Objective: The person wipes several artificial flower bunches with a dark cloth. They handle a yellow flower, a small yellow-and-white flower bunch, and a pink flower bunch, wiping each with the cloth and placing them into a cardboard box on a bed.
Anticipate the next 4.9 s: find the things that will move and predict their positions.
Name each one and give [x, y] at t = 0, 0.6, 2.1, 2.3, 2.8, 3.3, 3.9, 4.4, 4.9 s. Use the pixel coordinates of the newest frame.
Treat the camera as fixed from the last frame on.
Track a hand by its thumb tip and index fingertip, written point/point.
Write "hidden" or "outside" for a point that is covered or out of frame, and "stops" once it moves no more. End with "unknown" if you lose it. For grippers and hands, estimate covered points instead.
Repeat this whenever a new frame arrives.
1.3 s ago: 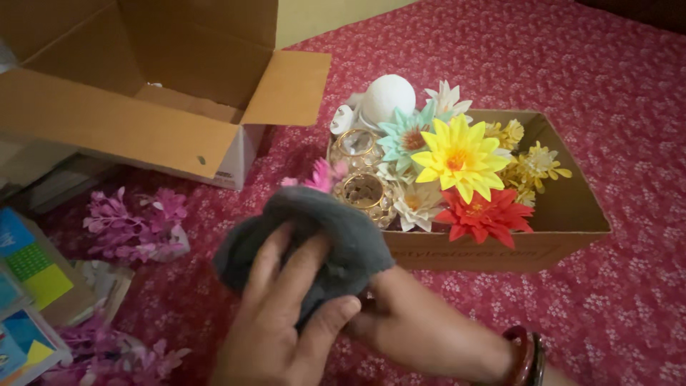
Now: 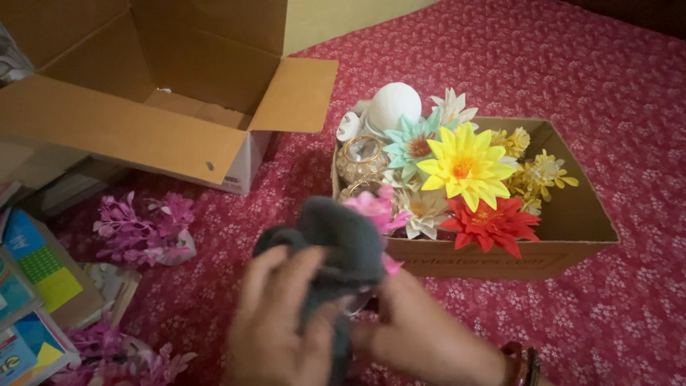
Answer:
dark grey cloth: [324, 257] [214, 257] [239, 266] stops
pink artificial flower bunch in white pot: [373, 231] [338, 238] [331, 232] [316, 246] [324, 248] [315, 256] [327, 238] [314, 250] [332, 245]
left hand: [333, 295]/[317, 248] [199, 256]/[176, 221] [351, 299]/[335, 261] [323, 295]/[321, 267] [309, 276]/[299, 272] [311, 272]/[303, 260] [328, 292]/[322, 249] [323, 288]/[319, 262] [332, 291]/[324, 274]
right hand: [341, 329]/[324, 253] [332, 315]/[336, 249] [347, 308]/[354, 248] [334, 320]/[340, 256] [329, 321]/[350, 263] [340, 322]/[338, 263] [334, 307]/[339, 243] [335, 319]/[336, 263] [332, 305]/[335, 252]

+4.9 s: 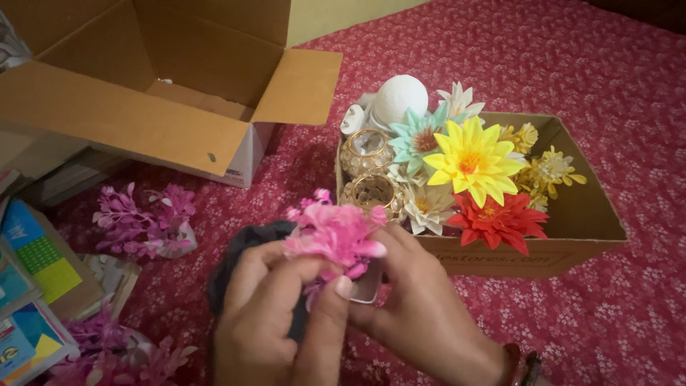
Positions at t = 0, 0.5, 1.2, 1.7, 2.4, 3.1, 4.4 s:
dark grey cloth: [244, 257] [244, 257] [279, 286] [256, 272] [303, 295] [294, 283] [244, 295]
pink artificial flower bunch in white pot: [338, 238] [343, 230] [352, 219] [341, 222] [343, 228] [348, 225] [369, 196]
left hand: [338, 285]/[330, 268] [304, 272]/[286, 245] [309, 294]/[277, 239] [225, 257]/[216, 245] [312, 275]/[282, 219] [292, 262]/[271, 227] [182, 260]/[188, 233]
right hand: [337, 300]/[340, 246] [337, 301]/[350, 238] [347, 285]/[365, 230] [348, 289]/[363, 235] [352, 296]/[341, 231] [348, 292]/[353, 242] [346, 271]/[358, 224]

